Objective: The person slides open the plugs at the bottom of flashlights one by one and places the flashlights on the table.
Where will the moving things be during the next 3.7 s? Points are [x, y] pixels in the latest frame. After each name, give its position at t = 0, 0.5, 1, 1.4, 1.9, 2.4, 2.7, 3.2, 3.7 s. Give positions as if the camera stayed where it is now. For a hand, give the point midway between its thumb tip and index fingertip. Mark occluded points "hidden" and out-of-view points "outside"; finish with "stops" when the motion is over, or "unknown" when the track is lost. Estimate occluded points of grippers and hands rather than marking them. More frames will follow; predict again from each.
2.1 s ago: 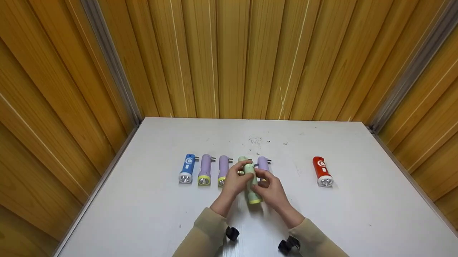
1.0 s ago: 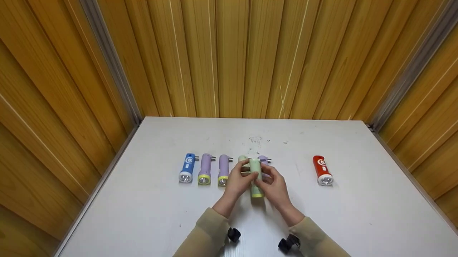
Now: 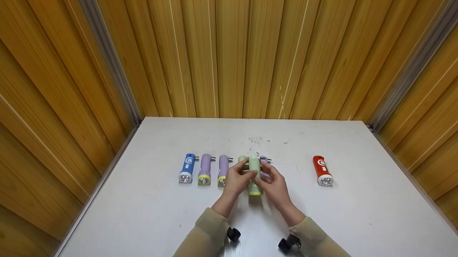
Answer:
light green flashlight: [255, 176] [249, 172] [248, 171] [248, 172] [251, 171] [260, 167] [267, 166] [277, 166] [286, 164]
left hand: [256, 167] [251, 163] [250, 163] [250, 163] [252, 162] [263, 158] [269, 157] [279, 162] [289, 169]
right hand: [261, 172] [258, 174] [256, 175] [257, 176] [259, 174] [268, 170] [275, 168] [286, 168] [295, 166]

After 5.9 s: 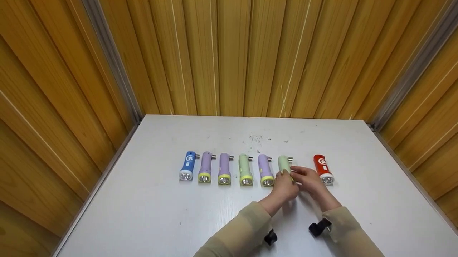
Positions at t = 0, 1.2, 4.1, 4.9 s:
red flashlight: [323, 169] [323, 169] [319, 171] [314, 165]
right hand: [294, 173] [307, 163] [324, 168] [320, 161]

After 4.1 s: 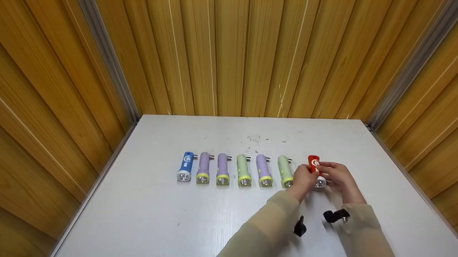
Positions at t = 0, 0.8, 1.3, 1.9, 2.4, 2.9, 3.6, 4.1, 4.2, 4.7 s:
red flashlight: [317, 171] [312, 165] [306, 161] [294, 162] [281, 162] [268, 167] [265, 168] stops
left hand: [319, 174] [314, 167] [308, 165] [298, 166] [285, 168] [271, 173] [268, 175] stops
right hand: [322, 168] [318, 161] [312, 158] [300, 158] [287, 160] [274, 164] [270, 165] stops

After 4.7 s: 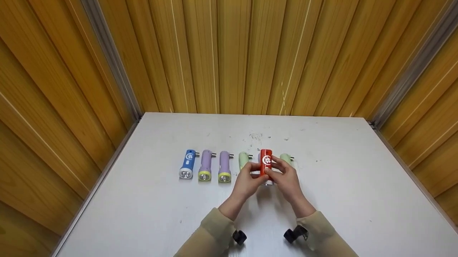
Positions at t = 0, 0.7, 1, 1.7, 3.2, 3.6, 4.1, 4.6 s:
red flashlight: [266, 167] [261, 171] [257, 174] [254, 176] stops
left hand: [269, 173] [258, 163] [257, 162] [257, 165] stops
right hand: [272, 164] [266, 168] [262, 171] [260, 173] stops

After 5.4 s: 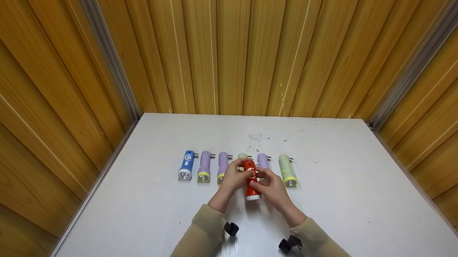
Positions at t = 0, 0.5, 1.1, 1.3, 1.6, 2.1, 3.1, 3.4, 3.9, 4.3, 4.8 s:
red flashlight: [251, 180] [251, 180] [251, 180] [251, 180] [252, 179] [253, 177] [255, 174] [254, 173] [249, 170] stops

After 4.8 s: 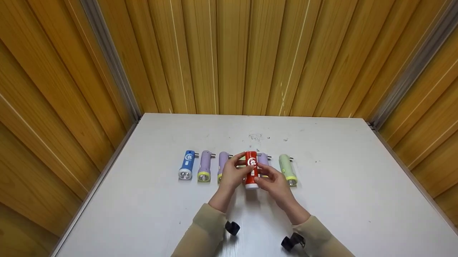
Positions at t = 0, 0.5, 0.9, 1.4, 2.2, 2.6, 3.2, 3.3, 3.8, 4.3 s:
red flashlight: [251, 170] [259, 167] [264, 165] [273, 164] [287, 162] [292, 162] [302, 160] [304, 161] [309, 163] [309, 167]
left hand: [253, 161] [261, 158] [267, 157] [275, 156] [289, 155] [294, 157] [304, 164] [306, 166] [314, 175] [319, 182]
right hand: [259, 173] [267, 170] [272, 168] [281, 167] [296, 163] [301, 163] [311, 161] [313, 161] [316, 163] [315, 168]

